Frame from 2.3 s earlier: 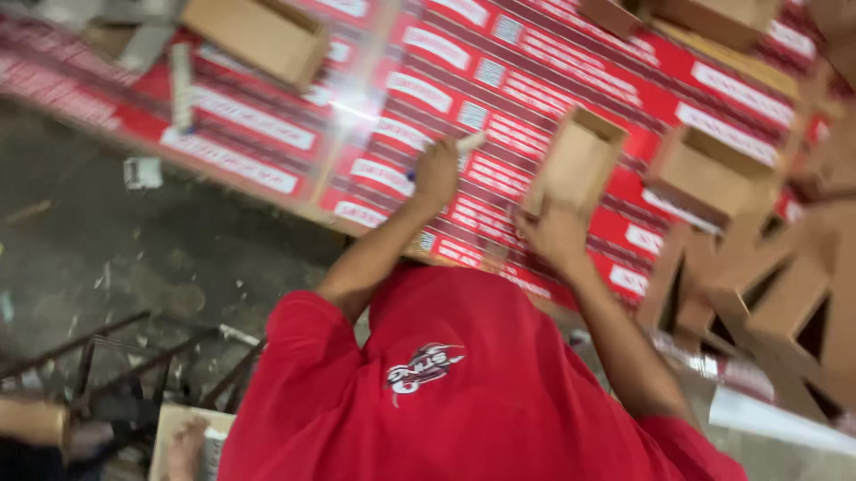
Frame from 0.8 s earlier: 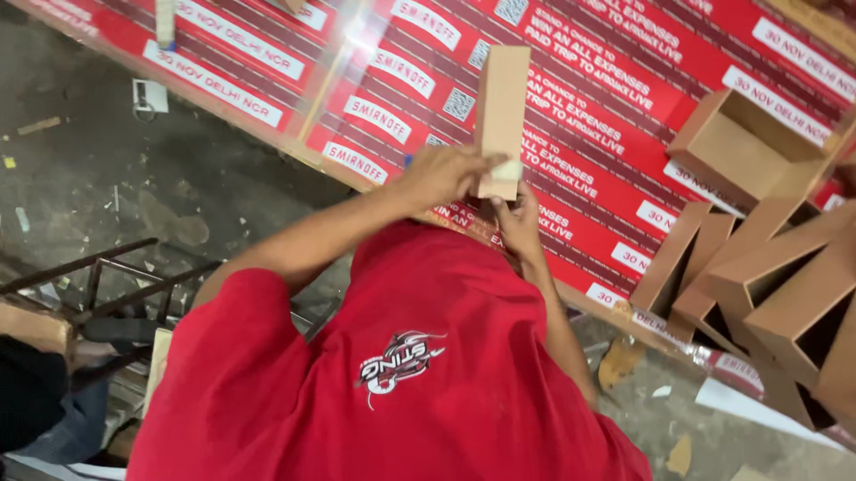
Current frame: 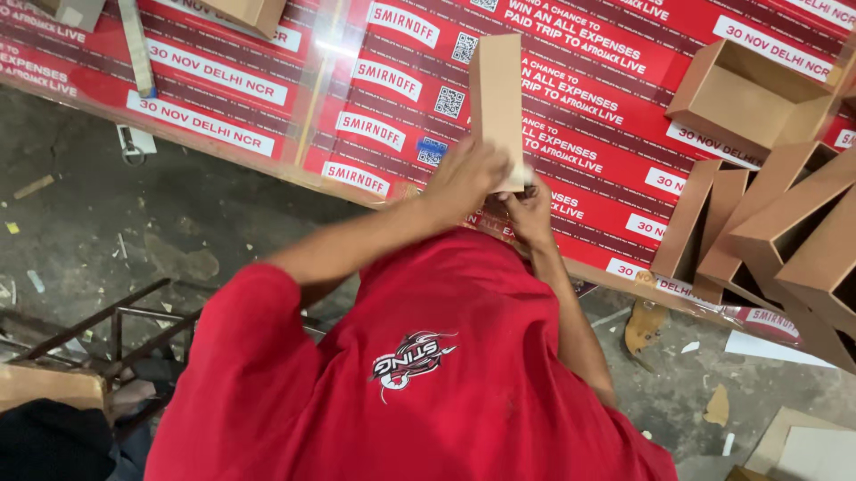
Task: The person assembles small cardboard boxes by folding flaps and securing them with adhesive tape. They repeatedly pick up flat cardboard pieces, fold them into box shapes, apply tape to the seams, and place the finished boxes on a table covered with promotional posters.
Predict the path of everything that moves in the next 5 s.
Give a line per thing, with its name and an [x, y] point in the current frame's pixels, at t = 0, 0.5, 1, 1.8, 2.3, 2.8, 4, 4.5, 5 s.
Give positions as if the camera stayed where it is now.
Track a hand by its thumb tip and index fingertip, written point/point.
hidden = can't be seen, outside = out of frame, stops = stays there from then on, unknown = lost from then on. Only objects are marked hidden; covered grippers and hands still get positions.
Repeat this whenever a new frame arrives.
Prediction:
brown cardboard box: [498, 107] [495, 82] [523, 121] [519, 121] [521, 113] [509, 127] [508, 137] [539, 161] [560, 151]
white stick tool with blue end: [492, 171] [431, 104] [521, 165] [492, 209] [492, 156] [501, 194] [487, 76] [522, 140] [551, 68]
left hand: [494, 175]/[503, 161] [433, 110]/[436, 94] [505, 173]/[529, 152] [491, 206]/[505, 180] [504, 163]/[519, 140] [495, 192]/[523, 178] [500, 66]/[501, 53] [537, 145]/[557, 124] [578, 56]/[566, 48]
right hand: [498, 186]/[501, 178] [497, 151]/[498, 120] [523, 177]/[524, 156] [513, 161]/[518, 152] [503, 194]/[516, 172] [496, 205]/[500, 189] [517, 186]/[504, 172] [512, 202]/[531, 167] [533, 196]/[542, 174]

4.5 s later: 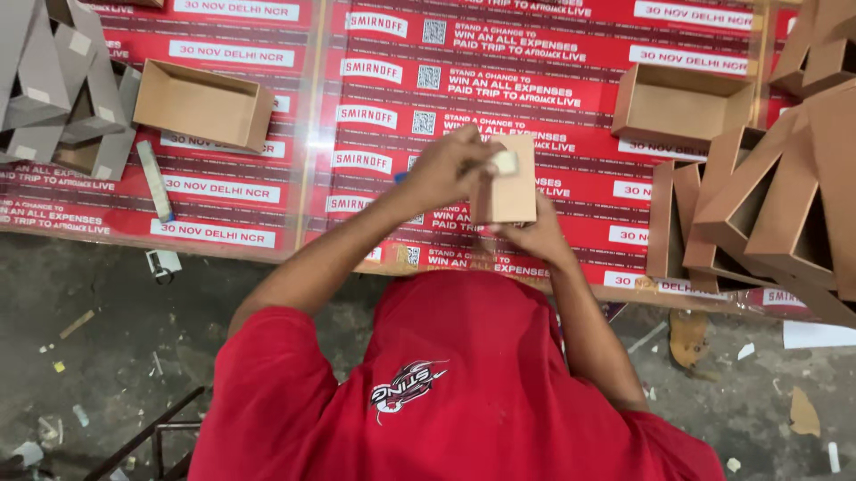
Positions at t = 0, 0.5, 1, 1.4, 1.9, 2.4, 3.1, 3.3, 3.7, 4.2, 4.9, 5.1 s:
brown cardboard box: [507, 180] [524, 168] [523, 166] [540, 165] [523, 144] [514, 166] [524, 157] [520, 151] [543, 157] [534, 185] [528, 188] [531, 144]
white stick tool with blue end: [479, 166] [490, 101] [516, 216] [511, 175] [500, 182] [507, 138] [485, 240] [474, 201] [519, 182] [532, 157] [503, 218] [482, 177]
left hand: [492, 166]/[505, 145] [509, 85]/[498, 82] [518, 216]/[544, 198] [511, 179]/[534, 166] [509, 189]/[521, 174] [521, 125]/[508, 122] [491, 245]/[511, 236] [480, 209]/[489, 188] [518, 190]/[535, 163] [554, 160]/[556, 144] [509, 215]/[532, 195] [483, 179]/[491, 154]
right hand: [493, 223]/[502, 188] [511, 213]/[515, 192] [512, 218]/[523, 186] [528, 209]/[526, 176] [502, 227]/[504, 211] [498, 223]/[502, 204] [516, 239]/[516, 197] [516, 184]/[513, 157] [519, 202]/[529, 176] [520, 221]/[526, 195] [532, 227]/[530, 186] [525, 210]/[529, 181]

